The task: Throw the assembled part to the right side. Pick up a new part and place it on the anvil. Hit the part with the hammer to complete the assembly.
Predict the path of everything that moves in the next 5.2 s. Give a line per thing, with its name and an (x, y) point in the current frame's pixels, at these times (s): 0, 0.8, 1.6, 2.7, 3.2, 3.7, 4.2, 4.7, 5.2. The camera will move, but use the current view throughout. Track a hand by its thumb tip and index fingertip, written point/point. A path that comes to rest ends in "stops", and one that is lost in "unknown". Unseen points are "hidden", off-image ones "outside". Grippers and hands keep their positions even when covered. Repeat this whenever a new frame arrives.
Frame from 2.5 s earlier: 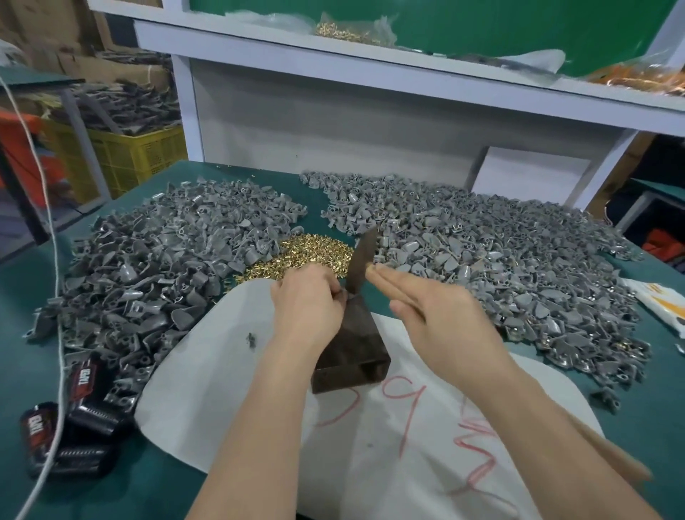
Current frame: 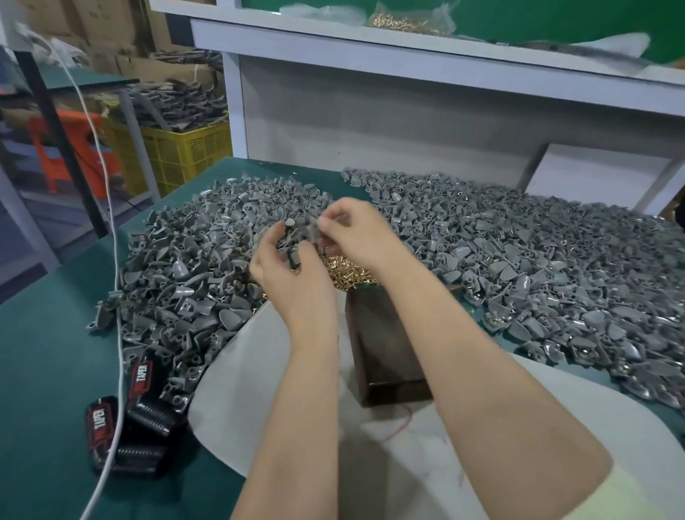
wooden-handled hammer: hidden (455, 303) (455, 303) hidden hidden (452, 315) (466, 261) (469, 248) (455, 273)
small gray plastic part: (312, 228) (325, 235) (386, 256) (395, 298) (392, 296) (399, 300) stops
left hand: (299, 243)/(289, 217) (321, 237)/(315, 237) (383, 253)/(384, 252) (387, 292)/(391, 297) (387, 290)/(392, 297) (387, 294)/(391, 296) (385, 298)/(391, 297) (392, 298)/(393, 303) (393, 298)/(394, 297)
right hand: (313, 221)/(312, 226) (348, 279)/(359, 274) (392, 240)/(384, 233) (397, 293)/(393, 294) (396, 291)/(393, 301) (446, 323)/(460, 329) (462, 282)/(458, 264) (462, 290)/(445, 233) (459, 294)/(445, 246)

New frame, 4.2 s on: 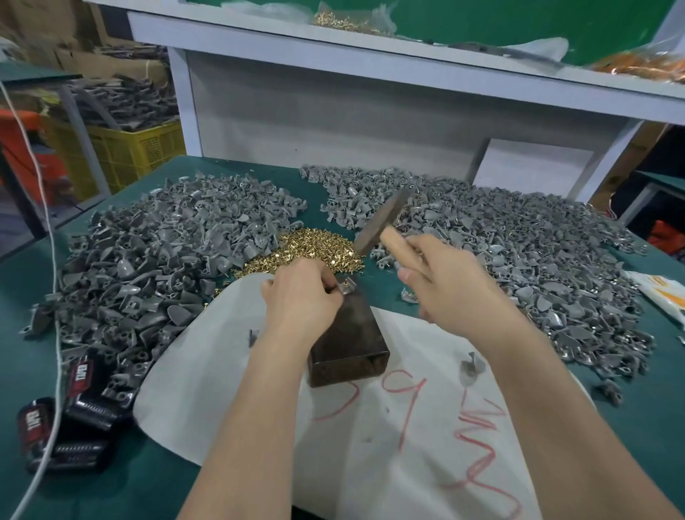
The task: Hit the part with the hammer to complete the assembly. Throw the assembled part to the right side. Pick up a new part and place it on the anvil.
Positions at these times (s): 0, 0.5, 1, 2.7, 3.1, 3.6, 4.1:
wooden-handled hammer: (395, 242) (388, 228) (387, 255) hidden (380, 294) stops
small gray plastic part: hidden hidden hidden (277, 224) (336, 253) (280, 228) (333, 260)
left hand: (334, 285)/(340, 284) (340, 285)/(341, 289) (341, 284)/(341, 284) (265, 216)/(268, 209) (328, 235)/(334, 242) (278, 232)/(271, 224) (326, 255)/(324, 254)
right hand: (401, 265)/(398, 249) (397, 271)/(377, 218) (398, 276)/(383, 232) (282, 230)/(274, 225) (345, 251)/(341, 231) (331, 274)/(336, 264) (351, 238)/(347, 244)

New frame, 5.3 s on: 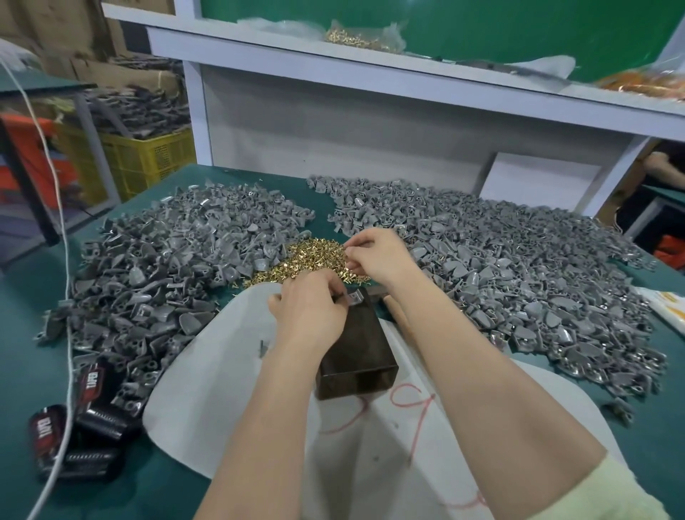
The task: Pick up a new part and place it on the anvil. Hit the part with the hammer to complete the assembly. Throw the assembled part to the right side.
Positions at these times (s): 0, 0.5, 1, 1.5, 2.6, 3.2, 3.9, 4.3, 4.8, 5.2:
wooden-handled hammer: (393, 307) (393, 307) (393, 307) (393, 307) (393, 307) (400, 256) (396, 245) (391, 245) (397, 299) (392, 310)
small gray plastic part: (354, 297) (355, 295) (354, 296) (349, 292) (354, 296) (354, 297) (351, 295) (351, 293) (351, 292) (355, 279)
left hand: (344, 290)/(346, 290) (343, 289)/(346, 288) (342, 289)/(347, 289) (346, 287)/(345, 288) (344, 290)/(346, 293) (343, 289)/(344, 289) (340, 287)/(341, 293) (336, 288)/(340, 294) (336, 282)/(340, 282) (350, 277)/(358, 276)
right hand: (352, 250)/(343, 249) (346, 251)/(340, 251) (367, 280)/(355, 280) (355, 284)/(350, 285) (376, 271)/(376, 271) (412, 276)/(408, 240) (413, 270)/(399, 221) (406, 279)/(388, 228) (402, 309)/(400, 306) (356, 272)/(351, 269)

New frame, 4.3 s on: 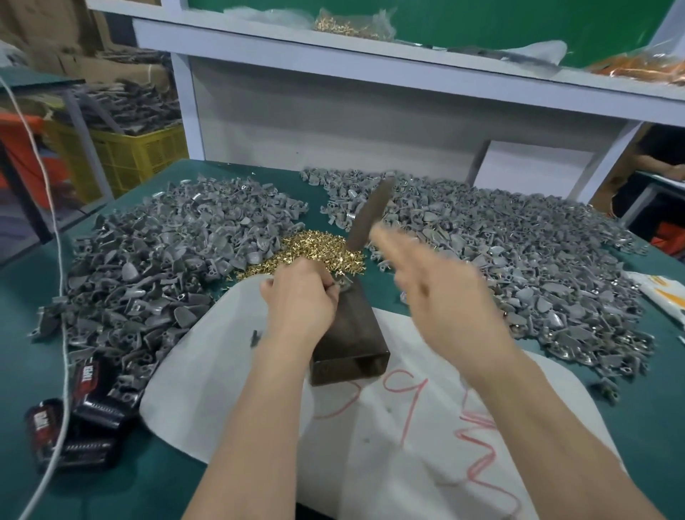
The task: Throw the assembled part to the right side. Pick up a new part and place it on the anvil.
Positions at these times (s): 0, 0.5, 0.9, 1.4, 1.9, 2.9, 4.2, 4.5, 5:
wooden-handled hammer: (380, 234) (390, 289) (387, 301) stops
small gray plastic part: (344, 283) (344, 283) (347, 269) hidden hidden hidden hidden hidden hidden
small gray plastic part: hidden hidden hidden (253, 255) (269, 222) (300, 237) (294, 231) (294, 234) (342, 264)
tiny brass pin: hidden hidden hidden hidden hidden hidden (327, 283) (325, 283) (363, 245)
left hand: (329, 278)/(333, 284) (329, 272)/(333, 273) (342, 267)/(350, 266) (233, 256)/(222, 247) (243, 242)/(238, 235) (298, 239)/(295, 237) (291, 230)/(289, 236) (289, 237)/(291, 239) (338, 261)/(334, 265)
right hand: (396, 267)/(377, 217) (395, 298)/(393, 295) (348, 262)/(344, 260) (262, 254)/(253, 248) (265, 222)/(273, 221) (331, 273)/(340, 269) (344, 256)/(337, 258) (321, 284)/(324, 276) (362, 244)/(362, 240)

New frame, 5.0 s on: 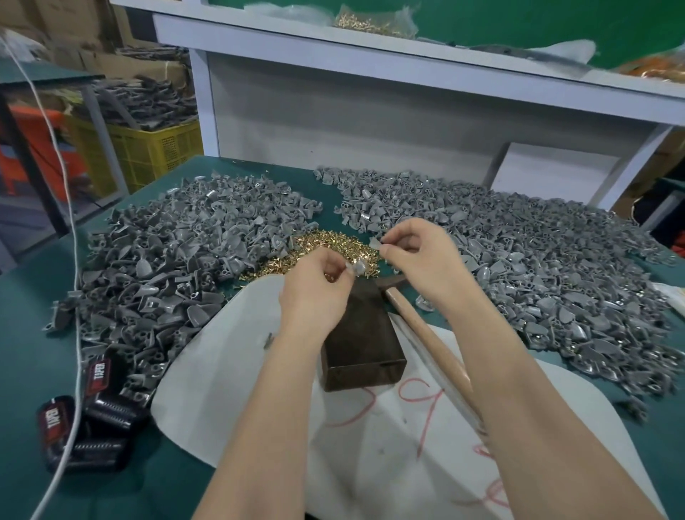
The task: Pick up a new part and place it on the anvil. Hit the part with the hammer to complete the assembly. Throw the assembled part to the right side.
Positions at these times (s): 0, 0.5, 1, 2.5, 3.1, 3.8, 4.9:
wooden-handled hammer: (406, 309) (406, 309) hidden (406, 246) (399, 272) (401, 294) (397, 303)
small gray plastic part: (359, 267) (367, 290) (362, 288) (362, 288) (360, 289) (363, 288) hidden
tiny brass pin: (380, 248) (369, 274) hidden hidden hidden hidden hidden
left hand: (354, 264)/(351, 268) (356, 284)/(358, 281) (354, 281)/(355, 287) (353, 284)/(356, 289) (354, 286)/(357, 290) (352, 280)/(357, 284) (229, 258)/(218, 245)
right hand: (379, 247)/(380, 243) (373, 268)/(368, 269) (369, 279)/(364, 280) (426, 272)/(416, 228) (419, 291)/(394, 244) (409, 306)/(409, 298) (252, 256)/(250, 258)

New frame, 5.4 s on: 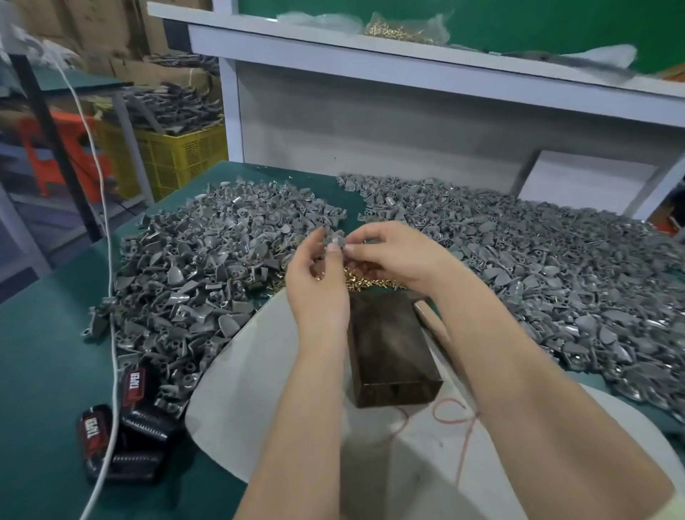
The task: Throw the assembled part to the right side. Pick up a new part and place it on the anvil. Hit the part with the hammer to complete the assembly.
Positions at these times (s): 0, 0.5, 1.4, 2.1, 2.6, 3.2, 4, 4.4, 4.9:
wooden-handled hammer: (430, 318) (430, 318) (430, 318) hidden hidden (433, 323) (441, 299) (443, 284) (446, 298)
small gray plastic part: (336, 240) (307, 243) (388, 265) (393, 304) stops
left hand: (330, 243)/(327, 223) (297, 247)/(301, 237) (378, 264)/(382, 262) (387, 295)/(390, 302) stops
right hand: (341, 251)/(338, 251) (333, 254)/(320, 225) (393, 252)/(382, 244) (396, 296)/(394, 299) (396, 294)/(395, 300) (435, 337)/(451, 347) (454, 320)/(426, 267) (462, 306)/(441, 253) (448, 307)/(442, 304)

